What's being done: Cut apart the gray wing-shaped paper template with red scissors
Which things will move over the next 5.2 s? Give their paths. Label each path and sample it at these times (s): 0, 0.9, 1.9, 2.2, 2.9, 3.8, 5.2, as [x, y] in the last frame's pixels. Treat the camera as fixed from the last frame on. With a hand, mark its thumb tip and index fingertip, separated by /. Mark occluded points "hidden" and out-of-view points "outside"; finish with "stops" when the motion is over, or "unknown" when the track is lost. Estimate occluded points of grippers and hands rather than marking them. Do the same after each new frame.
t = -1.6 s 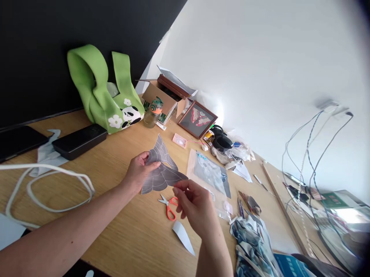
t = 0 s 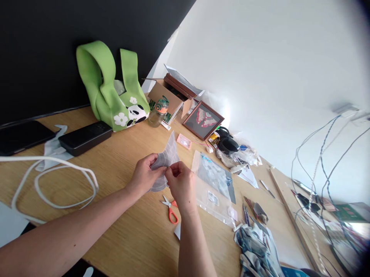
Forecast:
gray wing-shaped paper template: [166, 162] [163, 166] [163, 167] [162, 171] [163, 168] [163, 169] [161, 175]

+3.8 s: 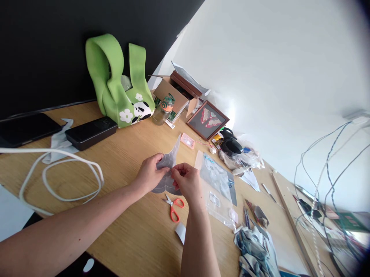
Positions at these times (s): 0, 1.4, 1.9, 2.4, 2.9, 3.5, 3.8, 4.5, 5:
gray wing-shaped paper template: [167, 168] [165, 174] [168, 178] [171, 172] [172, 174] [173, 187] [171, 188] [172, 193] [173, 201]
red-handled scissors: [173, 206] [173, 206] [173, 206] [173, 207] [199, 204] [200, 202] [187, 199] [184, 207] [185, 212]
left hand: [170, 169]/[169, 167] [170, 169]/[170, 165] [174, 170]/[171, 163] [173, 164]/[168, 156] [175, 166]/[170, 157] [180, 181]/[178, 171] [180, 182]/[178, 173] [180, 187]/[180, 177] [181, 195]/[183, 183]
right hand: [172, 170]/[172, 172] [172, 171]/[173, 173] [199, 179]/[199, 182] [178, 213]/[174, 205] [200, 204]/[197, 205] [196, 201]/[195, 198] [188, 204]/[184, 199] [183, 212]/[181, 213] [181, 218]/[182, 221]

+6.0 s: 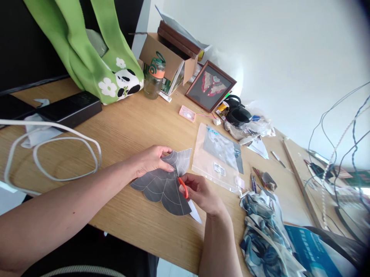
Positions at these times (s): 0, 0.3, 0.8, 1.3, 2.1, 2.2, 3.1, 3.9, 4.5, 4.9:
gray wing-shaped paper template: [169, 179] [169, 179] [168, 180] [168, 178] [166, 182] [165, 184] [162, 187] stops
red-handled scissors: [181, 182] [180, 182] [180, 183] [182, 184] [181, 190] [180, 191] [177, 195] stops
left hand: [178, 171]/[180, 159] [177, 171]/[180, 159] [177, 172]/[180, 160] [177, 171]/[179, 160] [175, 178]/[182, 168] [174, 178]/[183, 169] [169, 182]/[185, 170] [169, 182]/[184, 170] stops
right hand: [177, 188]/[180, 190] [176, 188]/[180, 190] [176, 188]/[181, 191] [177, 194]/[181, 192] [178, 196]/[180, 198] [177, 197]/[179, 198] [177, 199]/[178, 203] [177, 196]/[177, 201] [177, 197]/[177, 204] [177, 197]/[178, 205]

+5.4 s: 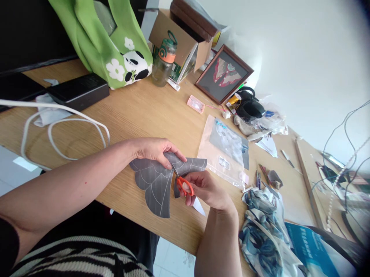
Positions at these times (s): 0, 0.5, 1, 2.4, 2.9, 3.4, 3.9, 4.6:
gray wing-shaped paper template: [165, 175] [167, 171] [169, 147] [194, 147] [202, 144] [200, 145] [203, 143] [205, 142]
red-handled scissors: [181, 181] [185, 180] [184, 204] [170, 189] stops
left hand: [172, 172]/[188, 162] [173, 165]/[187, 155] [174, 138]/[177, 122] [188, 152]/[197, 132] [188, 155]/[203, 135] [188, 156]/[202, 135] [189, 157]/[204, 137] [188, 159]/[207, 140]
right hand: [181, 183]/[183, 193] [184, 185]/[185, 191] [178, 212]/[181, 201] [202, 154]/[197, 154] [204, 154]/[198, 156] [204, 154]/[199, 158] stops

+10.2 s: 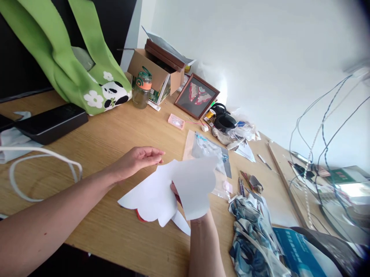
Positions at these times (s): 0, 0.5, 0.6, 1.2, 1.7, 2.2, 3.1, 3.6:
gray wing-shaped paper template: [172, 183] [168, 179] [169, 175] [189, 153] [148, 183] [153, 178] [149, 194] [147, 196]
left hand: [164, 158]/[166, 156] [166, 176]/[164, 176] [165, 170]/[164, 171] [162, 151]/[165, 149] [159, 148]/[159, 165] [163, 161]/[160, 156] [165, 177]/[166, 171] [162, 179]/[163, 174]
right hand: [173, 186]/[178, 189] [168, 194]/[169, 182] [172, 188]/[170, 178] [186, 179]/[183, 175] [177, 186]/[169, 177] [194, 178]/[193, 167] [165, 185]/[160, 186] [162, 186]/[158, 191]

